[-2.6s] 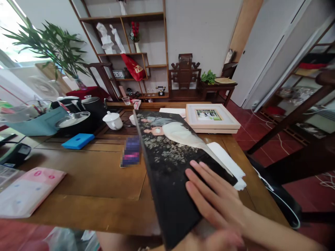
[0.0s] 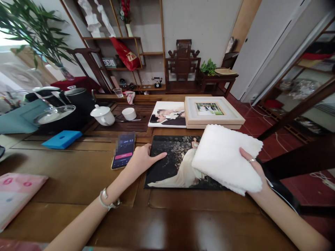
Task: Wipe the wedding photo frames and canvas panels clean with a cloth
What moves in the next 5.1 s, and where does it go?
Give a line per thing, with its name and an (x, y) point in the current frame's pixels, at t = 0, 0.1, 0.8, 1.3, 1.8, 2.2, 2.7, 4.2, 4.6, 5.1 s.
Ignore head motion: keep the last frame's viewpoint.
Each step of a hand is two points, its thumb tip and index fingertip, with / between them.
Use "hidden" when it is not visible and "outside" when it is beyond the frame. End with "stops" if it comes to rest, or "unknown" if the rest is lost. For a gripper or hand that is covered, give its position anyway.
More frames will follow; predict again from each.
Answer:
white cleaning cloth: (228, 157) (227, 157) (251, 137) (212, 155) (212, 147) (216, 150) (217, 150) (222, 135) (218, 174) (214, 147)
left hand: (166, 153)/(153, 155) (166, 154)/(151, 156) (163, 155)/(157, 143) (169, 165)/(169, 149) (160, 153)/(165, 147) (165, 158)/(167, 149) (164, 158)/(165, 144) (163, 155)/(166, 142) stops
right hand: (238, 151)/(231, 147) (236, 152)/(229, 147) (259, 138)/(259, 131) (218, 167)/(208, 161) (223, 160)/(208, 143) (224, 164)/(211, 148) (225, 165)/(212, 147) (226, 147)/(218, 131) (230, 189)/(204, 170) (221, 164)/(201, 145)

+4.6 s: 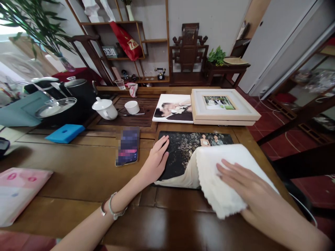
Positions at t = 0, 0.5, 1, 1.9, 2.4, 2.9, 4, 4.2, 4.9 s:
white cleaning cloth: (230, 176) (226, 145) (224, 150) (210, 154) (195, 165) (200, 152) (195, 168) (194, 141) (220, 141)
right hand: (245, 193)/(216, 171) (234, 164)/(212, 143) (233, 166)/(210, 144) (203, 175)/(192, 149) (177, 187)/(178, 158) (188, 155)/(185, 146) (191, 194)/(175, 163) (195, 157)/(180, 134) (204, 152)/(205, 136)

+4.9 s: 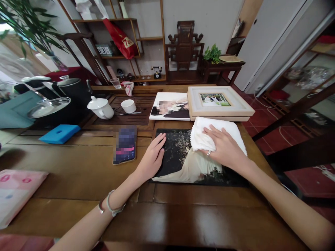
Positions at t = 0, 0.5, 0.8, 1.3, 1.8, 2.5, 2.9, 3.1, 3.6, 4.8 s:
white cleaning cloth: (216, 137) (201, 158) (204, 138) (195, 149) (190, 174) (192, 175) (227, 148) (211, 182) (225, 136) (194, 159)
right hand: (200, 148)/(201, 132) (208, 185)/(187, 158) (197, 153)/(190, 135) (187, 167)/(181, 148) (196, 197)/(176, 171) (199, 200)/(177, 173) (222, 165)/(212, 146) (220, 205)/(197, 176) (216, 144)/(209, 131) (208, 177)/(184, 161)

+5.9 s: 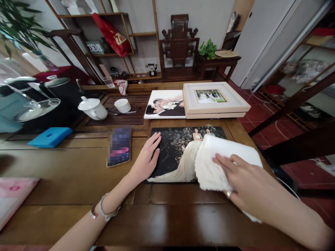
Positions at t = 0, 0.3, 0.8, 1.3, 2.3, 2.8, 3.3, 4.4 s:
white cleaning cloth: (227, 167) (213, 144) (193, 171) (206, 151) (182, 162) (180, 180) (163, 128) (187, 132)
right hand: (230, 180)/(214, 159) (210, 160)/(201, 143) (193, 197)/(177, 168) (202, 170)/(190, 149) (177, 185)/(167, 162) (172, 207)/(164, 177) (152, 122)/(163, 128) (181, 145)/(175, 132)

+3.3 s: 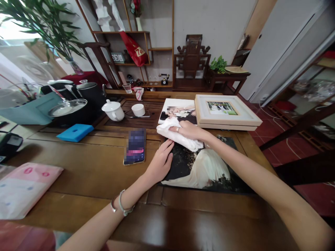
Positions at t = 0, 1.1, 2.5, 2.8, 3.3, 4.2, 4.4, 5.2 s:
white cleaning cloth: (179, 133) (200, 139) (228, 145) (206, 174) (241, 172) (231, 190) (225, 160) (219, 150)
right hand: (170, 127)/(178, 133) (194, 151)/(189, 138) (223, 153)/(216, 140) (211, 197)/(191, 169) (231, 184)/(222, 169) (252, 208)/(214, 184) (235, 174)/(212, 154) (225, 162)/(207, 145)

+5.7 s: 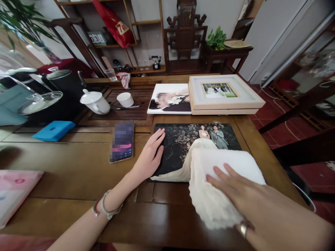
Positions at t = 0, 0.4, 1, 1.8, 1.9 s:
white cleaning cloth: (224, 185) (219, 138) (208, 133) (203, 133) (204, 151)
right hand: (243, 209)/(206, 175) (217, 159)/(206, 137) (206, 150)/(195, 129) (202, 152)/(191, 132) (206, 176)/(190, 151)

